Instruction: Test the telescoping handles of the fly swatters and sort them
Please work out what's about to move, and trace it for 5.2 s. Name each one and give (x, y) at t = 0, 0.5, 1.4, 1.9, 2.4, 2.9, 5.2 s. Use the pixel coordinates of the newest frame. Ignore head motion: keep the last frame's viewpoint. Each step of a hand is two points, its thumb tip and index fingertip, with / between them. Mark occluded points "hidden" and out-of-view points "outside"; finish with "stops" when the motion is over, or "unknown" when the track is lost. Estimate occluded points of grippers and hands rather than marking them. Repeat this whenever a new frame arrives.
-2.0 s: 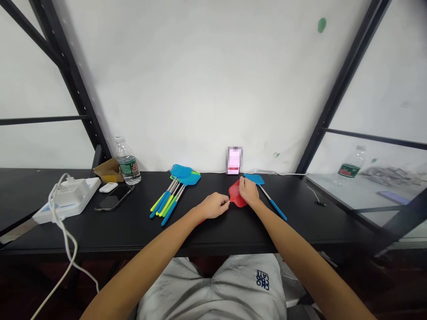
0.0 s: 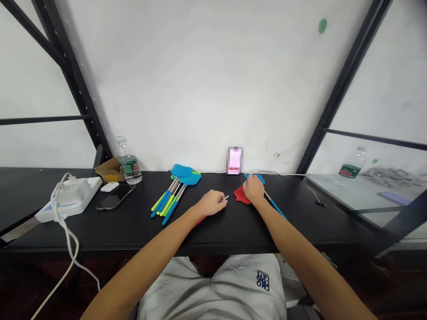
telescoping metal rod: (225, 198) (219, 191) (226, 190) (231, 189) (232, 188) (233, 187) (235, 183)
red handle grip: (200, 221) (194, 222) (217, 197) (219, 196) (218, 196) (218, 196) hidden
left hand: (226, 202)/(223, 206) (220, 195)/(217, 198) (223, 198)/(219, 201) (224, 198)/(218, 203) (224, 197)/(219, 203) (224, 197)/(219, 202) (210, 192)/(207, 192)
right hand: (246, 181)/(248, 180) (224, 192)/(223, 190) (234, 185)/(231, 184) (245, 182)/(242, 180) (244, 177)/(245, 185) (244, 176)/(249, 183) (249, 175)/(255, 182)

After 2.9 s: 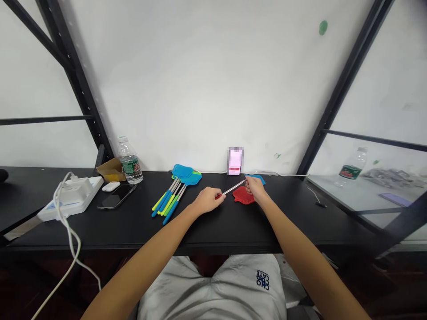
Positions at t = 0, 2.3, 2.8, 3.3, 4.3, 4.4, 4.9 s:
red fly swatter head: (244, 196) (244, 196) (244, 196) (244, 196) (244, 197) (244, 197) (246, 186)
telescoping metal rod: (234, 188) (236, 183) (232, 189) (231, 192) (223, 189) stops
red handle grip: (219, 196) hidden hidden (191, 196) stops
left hand: (225, 197)/(220, 202) (210, 192)/(208, 192) (223, 191)/(218, 194) (225, 201)/(219, 204) (218, 196)/(215, 199) stops
right hand: (245, 177)/(250, 183) (250, 175)/(255, 182) (241, 177)/(249, 184) (238, 181)/(241, 188) (234, 196)/(248, 190) (234, 196)/(248, 190) (242, 181)/(253, 180)

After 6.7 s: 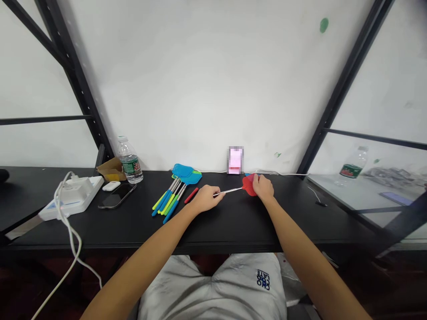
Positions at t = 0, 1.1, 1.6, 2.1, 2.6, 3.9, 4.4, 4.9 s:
red fly swatter head: (250, 185) (247, 185) (246, 185) (244, 173) (249, 171) (268, 172) stops
telescoping metal rod: (230, 191) (228, 191) (227, 191) (224, 182) (228, 185) (238, 184) stops
red handle grip: (191, 195) (191, 195) (191, 195) (191, 195) (191, 195) hidden (215, 191) (216, 193)
left hand: (224, 193)/(220, 199) (223, 193)/(217, 199) (223, 193)/(215, 200) (219, 185)/(215, 192) (223, 190)/(220, 196) (205, 193)/(206, 192) (218, 193)/(219, 193) (218, 195)/(220, 195)
right hand: (256, 175)/(257, 180) (253, 176)/(254, 182) (250, 177)/(253, 182) (254, 173)/(254, 178) (235, 176)/(235, 185) (253, 172)/(253, 177) stops

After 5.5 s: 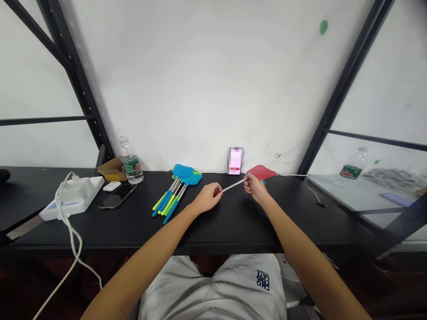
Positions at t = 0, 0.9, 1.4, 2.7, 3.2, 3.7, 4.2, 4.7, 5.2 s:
red fly swatter head: (262, 172) (253, 174) (251, 175) (242, 180) (242, 180) (249, 176) (256, 176) (264, 174) (264, 174)
telescoping metal rod: (234, 185) (230, 187) (229, 188) (226, 191) (227, 192) (232, 189) (235, 189) stops
red handle grip: (217, 193) (216, 193) (217, 193) (200, 214) (203, 217) (202, 217) (221, 198) (217, 195) (216, 194)
left hand: (221, 194)/(221, 194) (223, 194)/(221, 195) (223, 193)/(221, 195) (226, 195)/(223, 200) (228, 194)/(221, 201) (229, 195)/(222, 202) (228, 197)/(223, 204) (223, 196)/(218, 200) (220, 194)/(220, 196)
right hand: (247, 173)/(246, 178) (239, 177)/(238, 182) (235, 179)/(235, 185) (229, 185)/(235, 190) (228, 186)/(233, 190) (235, 182)/(241, 185) (241, 180)/(247, 184) (249, 176)/(253, 181) (250, 175)/(253, 180)

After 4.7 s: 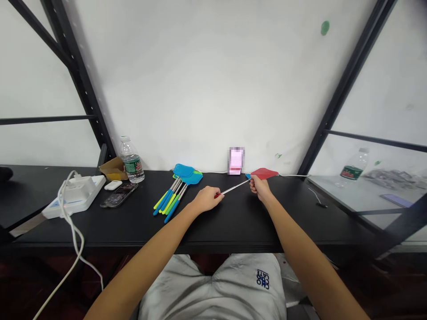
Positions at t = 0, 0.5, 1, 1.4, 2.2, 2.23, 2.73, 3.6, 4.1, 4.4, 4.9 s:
red fly swatter head: (264, 174) (265, 174) (265, 173) (265, 173) (254, 174) (252, 174) (251, 172) (255, 172) (253, 171) (252, 163) (266, 159)
telescoping metal rod: (236, 187) (235, 186) (235, 185) (235, 185) (231, 185) (231, 185) (228, 186) (230, 185) (229, 185) (240, 180) (269, 178)
red handle grip: (218, 195) (217, 193) (217, 193) (217, 193) hidden hidden hidden (219, 192) (220, 193) (230, 197) (274, 200)
left hand: (223, 196)/(219, 199) (221, 193)/(220, 196) (222, 193)/(218, 198) (222, 193)/(218, 198) (223, 193)/(221, 196) (223, 193)/(221, 196) (223, 192)/(221, 196) (224, 192)/(222, 195) (225, 192)/(222, 197) (228, 189)/(224, 195) (222, 186)/(219, 195)
right hand: (250, 175)/(254, 181) (250, 175)/(254, 180) (251, 174)/(254, 180) (252, 173)/(255, 179) (239, 177)/(242, 183) (238, 177)/(241, 183) (233, 178)/(236, 186) (233, 177)/(236, 186) (229, 180)/(232, 188) (238, 174)/(241, 183) (266, 174)/(267, 183)

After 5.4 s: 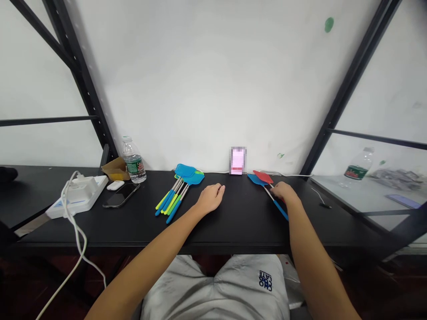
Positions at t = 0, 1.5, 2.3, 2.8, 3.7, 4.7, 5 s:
right hand: (271, 191)/(274, 192) (270, 192)/(274, 192) (266, 191)/(269, 191) (266, 191)/(270, 190) (266, 192)/(269, 189) (265, 189)/(264, 183) (264, 188)/(264, 182)

